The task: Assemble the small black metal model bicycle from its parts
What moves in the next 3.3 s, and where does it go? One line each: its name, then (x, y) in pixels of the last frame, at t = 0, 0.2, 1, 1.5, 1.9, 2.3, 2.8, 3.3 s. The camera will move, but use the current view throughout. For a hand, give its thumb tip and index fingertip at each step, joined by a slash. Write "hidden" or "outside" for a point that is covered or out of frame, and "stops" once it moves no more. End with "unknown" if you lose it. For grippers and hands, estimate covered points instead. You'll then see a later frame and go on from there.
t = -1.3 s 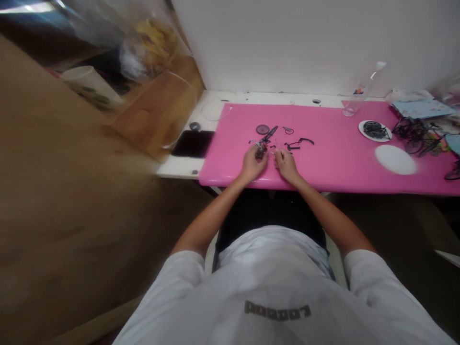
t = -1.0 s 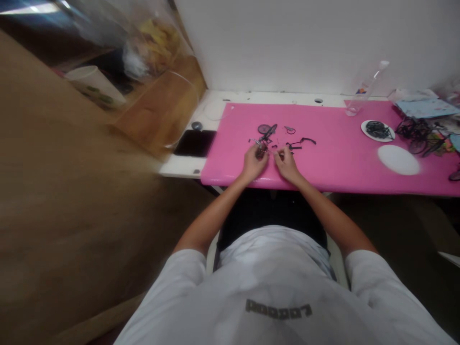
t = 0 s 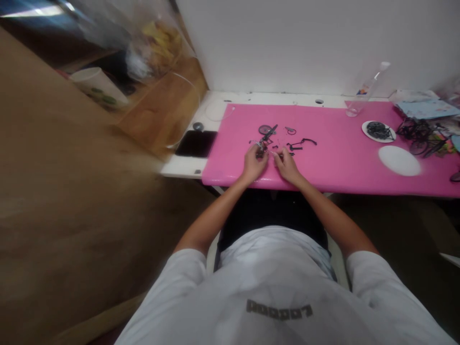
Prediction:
partly assembled black model bicycle: (264, 142) (264, 142) (264, 142) (267, 143) (264, 142) (256, 134) (255, 112) (251, 111)
left hand: (267, 152)/(267, 146) (268, 153)/(267, 146) (268, 152)/(267, 146) (268, 154)/(269, 150) (269, 152)/(267, 146) (264, 146)/(262, 140) (264, 124)/(260, 119) (258, 121)/(255, 117)
right hand: (273, 152)/(276, 157) (275, 152)/(277, 159) (275, 152)/(277, 158) (277, 150)/(277, 159) (278, 149)/(276, 157) (278, 147)/(279, 153) (281, 146)/(280, 155) (284, 141)/(283, 148)

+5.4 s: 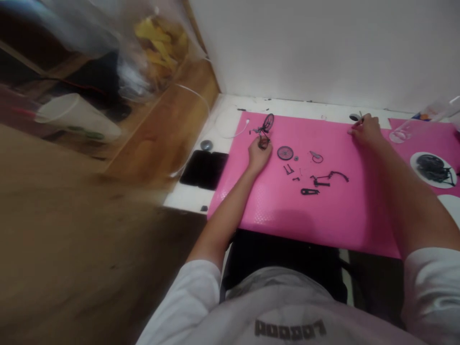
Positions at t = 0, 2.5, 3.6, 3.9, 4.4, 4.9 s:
partly assembled black model bicycle: (263, 132) (270, 127) (280, 136) stops
small black screwdriver: (357, 124) hidden (349, 145) stops
left hand: (270, 143)/(269, 139) (275, 139)/(274, 135) (295, 145)/(288, 141) (294, 148)/(288, 142) (293, 151)/(289, 143) unknown

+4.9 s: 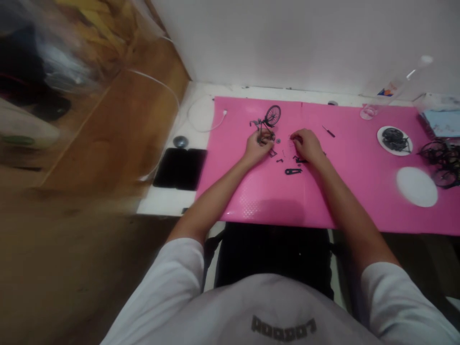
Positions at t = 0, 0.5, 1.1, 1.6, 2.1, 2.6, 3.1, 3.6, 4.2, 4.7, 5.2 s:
partly assembled black model bicycle: (264, 126) (264, 127) (269, 129) (266, 128) (265, 127) (271, 132) (272, 137) stops
small black screwdriver: (329, 131) (329, 131) (329, 131) (329, 131) (327, 134) (310, 132) (292, 142) stops
right hand: (295, 140)/(289, 139) (279, 145)/(272, 139) (281, 147)/(279, 145) (299, 134)/(298, 130) (327, 132)/(327, 135) (306, 127)/(307, 127) (290, 138)/(288, 139) (290, 138)/(288, 140) (289, 140)/(284, 143) (288, 140)/(283, 136) (285, 139)/(281, 138)

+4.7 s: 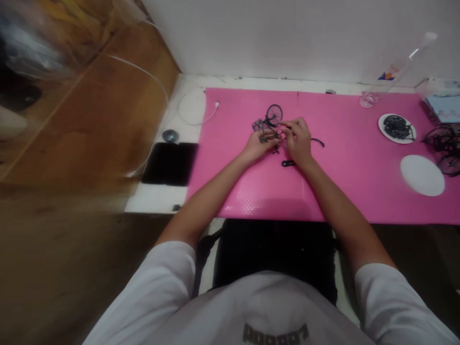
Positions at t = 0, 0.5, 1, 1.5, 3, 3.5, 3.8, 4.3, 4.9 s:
small black screwdriver: (287, 130) (287, 132) (288, 129) (286, 134) (288, 128) (314, 128) stops
right hand: (283, 128)/(279, 126) (280, 128)/(276, 127) (279, 128)/(280, 123) (279, 129)/(273, 127) (294, 121)/(283, 119) (321, 115)/(321, 121) unknown

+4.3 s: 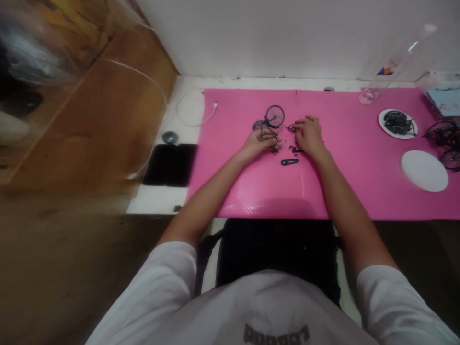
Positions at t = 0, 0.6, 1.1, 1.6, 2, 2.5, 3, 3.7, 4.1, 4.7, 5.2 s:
thin black model chain loop: (292, 127) (291, 129) (289, 129) (292, 130) (293, 131) (288, 141) (286, 141) (284, 143) (283, 141) (284, 138) (283, 134)
right hand: (295, 129)/(290, 128) (294, 129)/(288, 128) (291, 128)/(287, 130) (295, 127)/(295, 132) (294, 127)/(296, 132) (292, 122)/(290, 124) (282, 138)/(281, 138) (282, 136)/(283, 141) (281, 138)/(282, 138) (284, 129)/(284, 133) (282, 125)/(278, 128)

